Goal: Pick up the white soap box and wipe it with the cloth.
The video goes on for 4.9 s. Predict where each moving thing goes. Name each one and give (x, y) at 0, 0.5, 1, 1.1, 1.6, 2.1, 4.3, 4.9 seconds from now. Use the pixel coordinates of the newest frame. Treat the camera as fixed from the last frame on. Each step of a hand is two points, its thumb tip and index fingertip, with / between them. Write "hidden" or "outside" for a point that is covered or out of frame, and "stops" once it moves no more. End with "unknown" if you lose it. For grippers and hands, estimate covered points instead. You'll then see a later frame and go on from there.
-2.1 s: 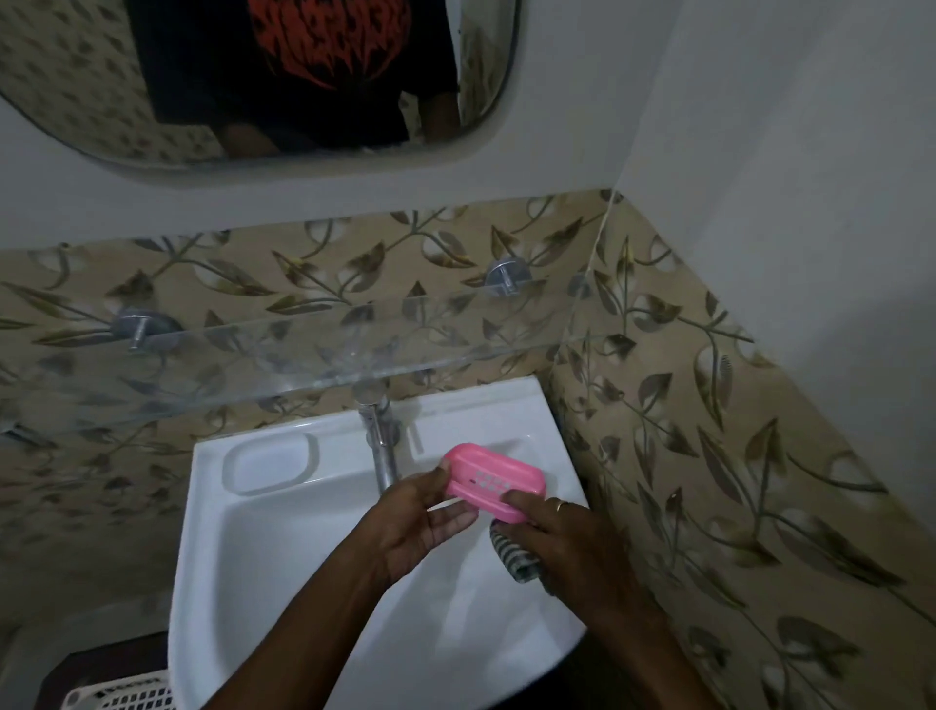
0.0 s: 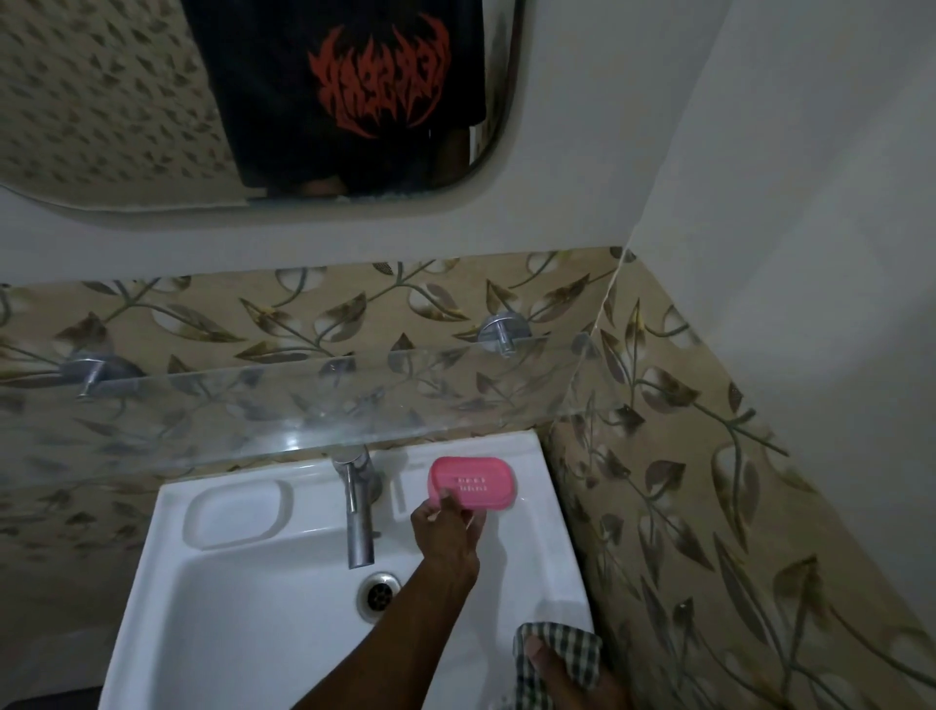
white soap box lid with printed pattern: (237, 514) (237, 514) (237, 514) (237, 514) (239, 514) (238, 594) (198, 678) (232, 604)
green and white checkered cloth: hidden hidden (402, 655) (402, 661) (379, 699) outside (219, 670) (272, 660)

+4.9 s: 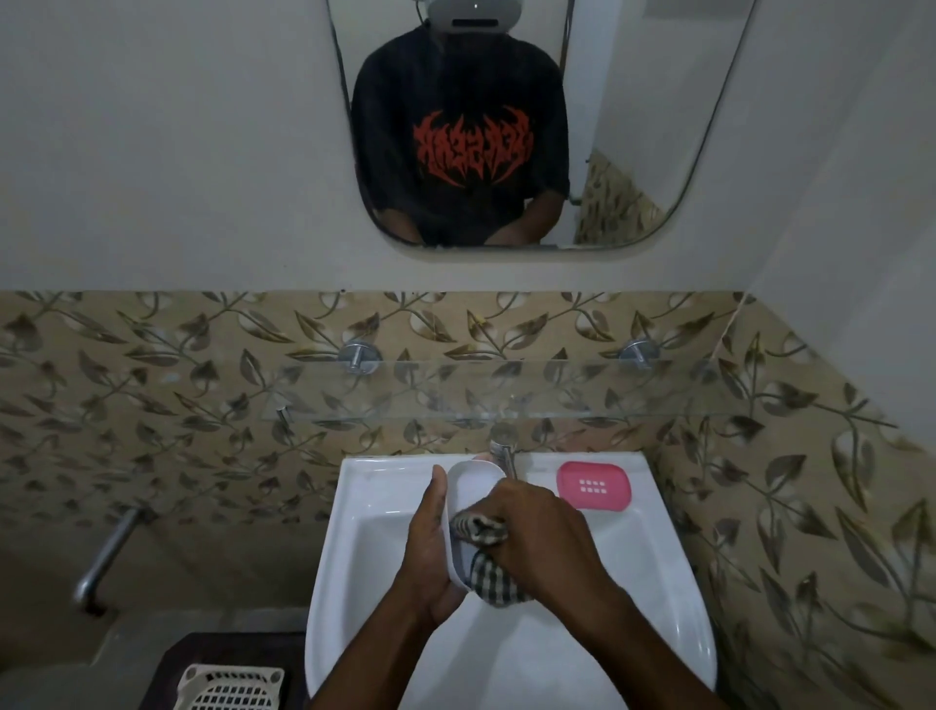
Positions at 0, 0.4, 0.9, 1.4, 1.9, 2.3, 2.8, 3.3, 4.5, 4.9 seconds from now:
white soap box lid with printed pattern: (471, 505) (475, 504) (477, 501) (495, 504) (494, 506) (496, 512) (497, 503) (501, 509) (497, 499) (495, 501)
green and white checkered cloth: (487, 556) (489, 551) (489, 550) (496, 559) (518, 609) (511, 625) (519, 562) (519, 539) (532, 560) (494, 601)
left hand: (444, 469)/(502, 481) (450, 463)/(503, 478) (454, 461)/(502, 477) (476, 459)/(505, 480) (465, 453)/(499, 461) (477, 456)/(505, 470) (449, 456)/(511, 471) (498, 480)/(517, 488) (469, 437)/(508, 453) (460, 459)/(495, 464)
right hand: (476, 515)/(487, 525) (473, 520)/(474, 506) (474, 517)/(468, 502) (499, 544)/(503, 521) (492, 553)/(491, 539) (496, 562)/(491, 543) (539, 574)/(527, 559) (529, 578)/(523, 537) (549, 554)/(534, 545) (484, 537)/(481, 532)

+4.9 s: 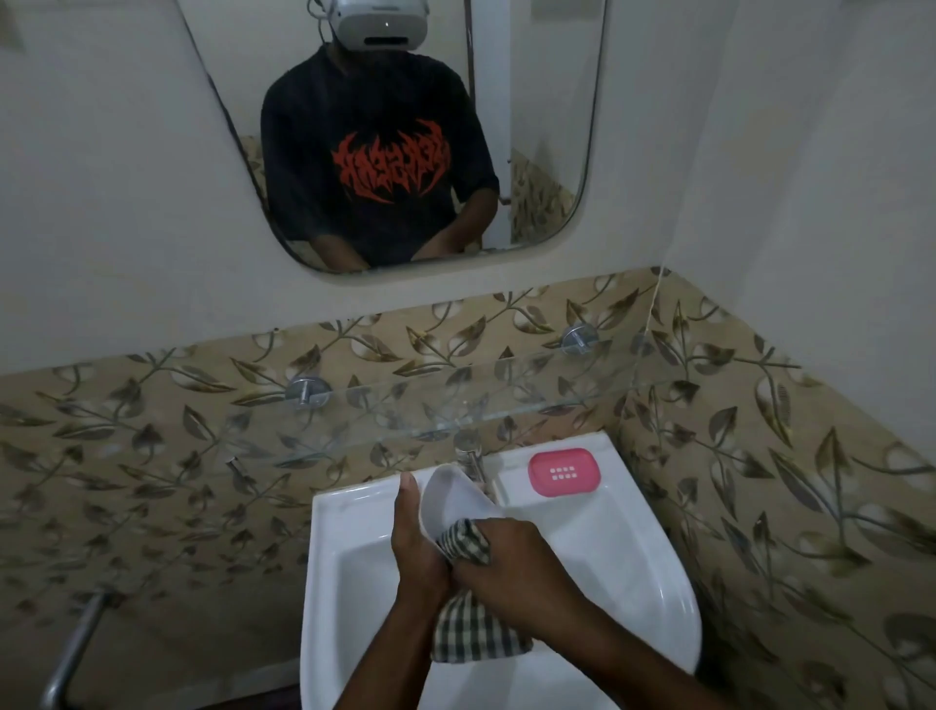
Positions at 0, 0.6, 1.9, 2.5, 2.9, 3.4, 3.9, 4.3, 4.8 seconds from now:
white soap box lid with printed pattern: (456, 509) (444, 523) (461, 523) (460, 528) (445, 514) (428, 496) (424, 499) (438, 508) (462, 524)
green and white checkered cloth: (472, 608) (483, 583) (493, 501) (477, 493) (477, 546) (470, 558) (479, 541) (476, 570) (472, 488)
left hand: (418, 475)/(452, 474) (402, 482)/(431, 481) (436, 474)/(468, 475) (421, 471)/(480, 480) (399, 471)/(441, 466) (387, 458)/(426, 456) (381, 453)/(424, 470) (387, 457)/(451, 469) (416, 470)/(475, 474)
right hand: (453, 547)/(451, 542) (501, 602)/(487, 581) (483, 478)/(480, 463) (485, 498)/(466, 468) (476, 558)/(456, 510) (466, 552)/(445, 517) (466, 524)/(464, 488) (466, 550)/(459, 510) (450, 509)/(445, 465)

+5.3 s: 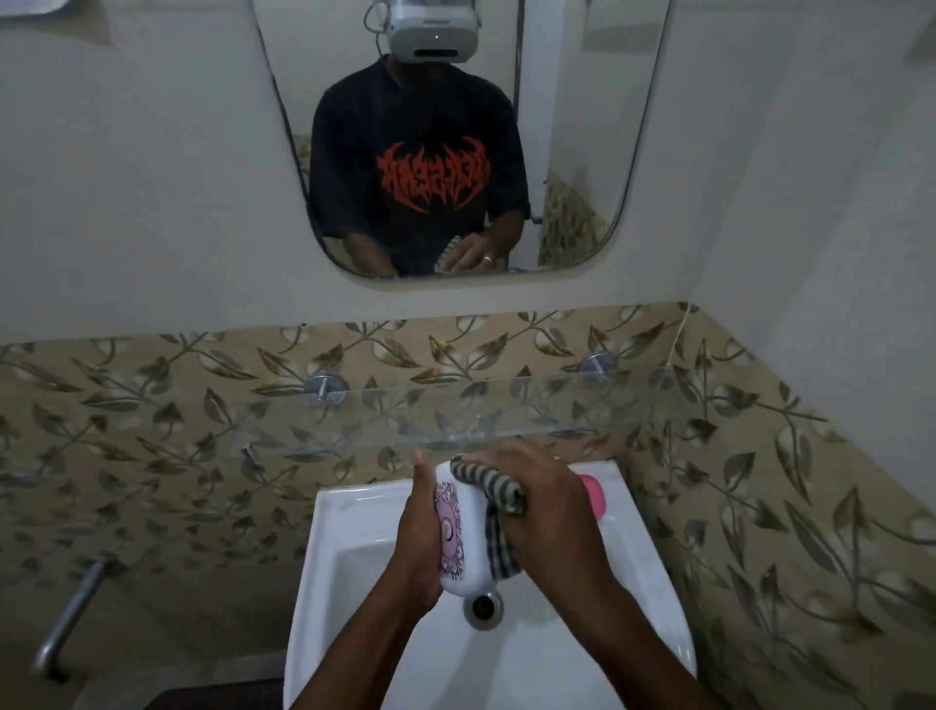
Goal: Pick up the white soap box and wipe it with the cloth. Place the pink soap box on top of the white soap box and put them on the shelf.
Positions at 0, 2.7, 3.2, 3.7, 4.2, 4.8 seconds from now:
white soap box lid with printed pattern: (464, 530) hidden hidden (418, 467) (424, 475) (316, 584)
green and white checkered cloth: (496, 502) (469, 463) (466, 542) (463, 540) (474, 554) (405, 554)
right hand: (481, 482)/(466, 462) (455, 457)/(441, 438) (450, 523)/(436, 490) (456, 538)/(451, 490) (466, 540)/(460, 499) (409, 520)/(405, 533)

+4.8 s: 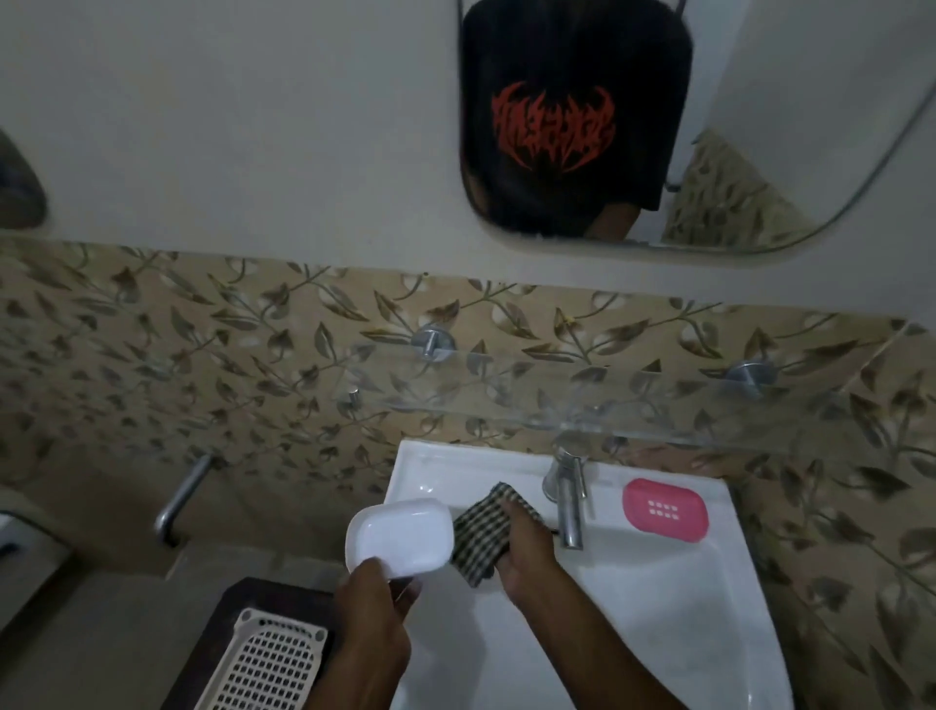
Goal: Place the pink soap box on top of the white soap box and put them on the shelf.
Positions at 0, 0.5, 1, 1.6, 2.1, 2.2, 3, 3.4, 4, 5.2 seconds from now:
pink soap box base: (665, 509) (665, 509) (665, 509) (665, 509) (675, 509) (671, 511) (687, 538) (623, 503) (610, 506) (603, 497)
white soap box lid with printed pattern: (399, 539) (362, 551) (452, 510) (717, 572) (816, 576) (815, 571) (765, 537) (704, 529) (651, 478) (625, 473)
green and white checkered cloth: (487, 530) (449, 461) (455, 471) stops
left hand: (385, 566)/(377, 546) (354, 576)/(356, 568) (438, 521)/(441, 518) (673, 576)/(690, 618) (681, 533)/(658, 479) (675, 546)/(656, 475) (700, 577)/(674, 451) (648, 537)/(596, 447) (623, 518)/(585, 453) (611, 496)/(579, 429)
right hand: (496, 497)/(490, 508) (466, 456)/(465, 463) (518, 473)/(487, 479) (681, 588)/(712, 550) (824, 590)/(764, 561) (832, 582)/(766, 558) (765, 565)/(766, 503) (715, 566)/(697, 482) (661, 512)/(650, 421) (639, 493)/(622, 414)

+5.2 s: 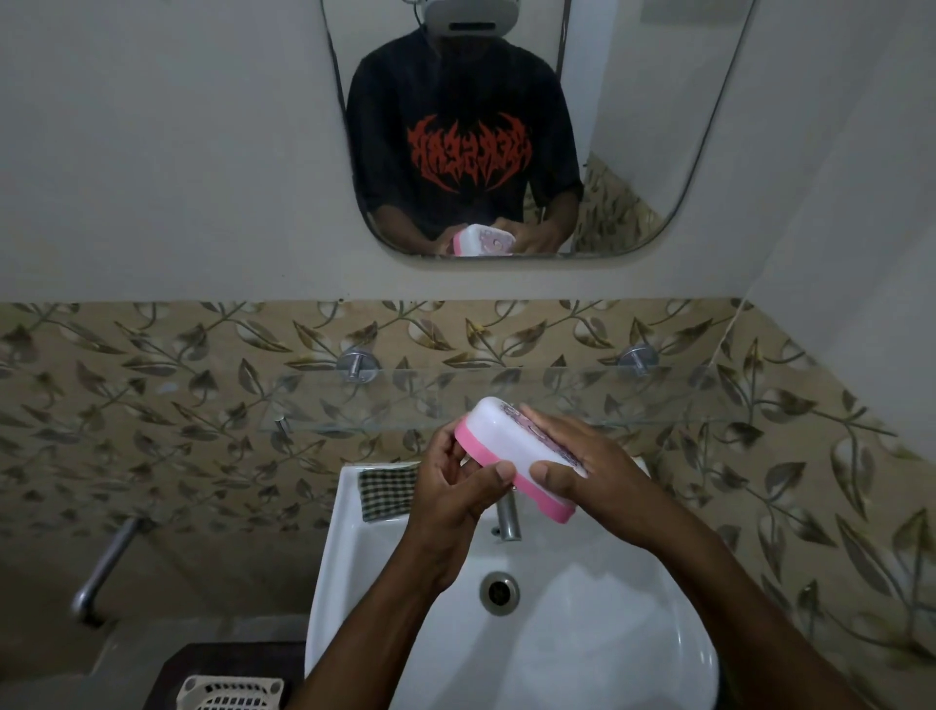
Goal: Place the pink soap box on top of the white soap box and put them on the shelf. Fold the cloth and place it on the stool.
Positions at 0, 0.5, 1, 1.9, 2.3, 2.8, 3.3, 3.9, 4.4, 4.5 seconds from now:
pink soap box base: (512, 476) (518, 410) (517, 392) (511, 403) stops
white soap box lid with printed pattern: (525, 451) (518, 381) (517, 358) (510, 374) stops
green and white checkered cloth: (388, 492) (388, 492) (388, 492) (388, 492) (388, 492) (388, 492) (379, 477) (346, 497) (310, 516) (299, 526)
left hand: (511, 470)/(487, 421) (508, 414)/(468, 376) (502, 398)/(487, 361) (474, 405)/(448, 374) (383, 479)/(372, 509) (366, 514)/(370, 522) (384, 477)/(388, 494) (354, 518)/(338, 497) (268, 542)/(286, 540) (254, 557)/(267, 553)
right hand: (531, 462)/(522, 402) (551, 411)/(566, 367) (545, 390)/(554, 338) (541, 404)/(551, 355) (506, 433)/(503, 427) (403, 509)/(406, 497) (393, 507)/(391, 478) (358, 486)/(339, 495) (345, 480)/(319, 494) (353, 476)/(322, 489)

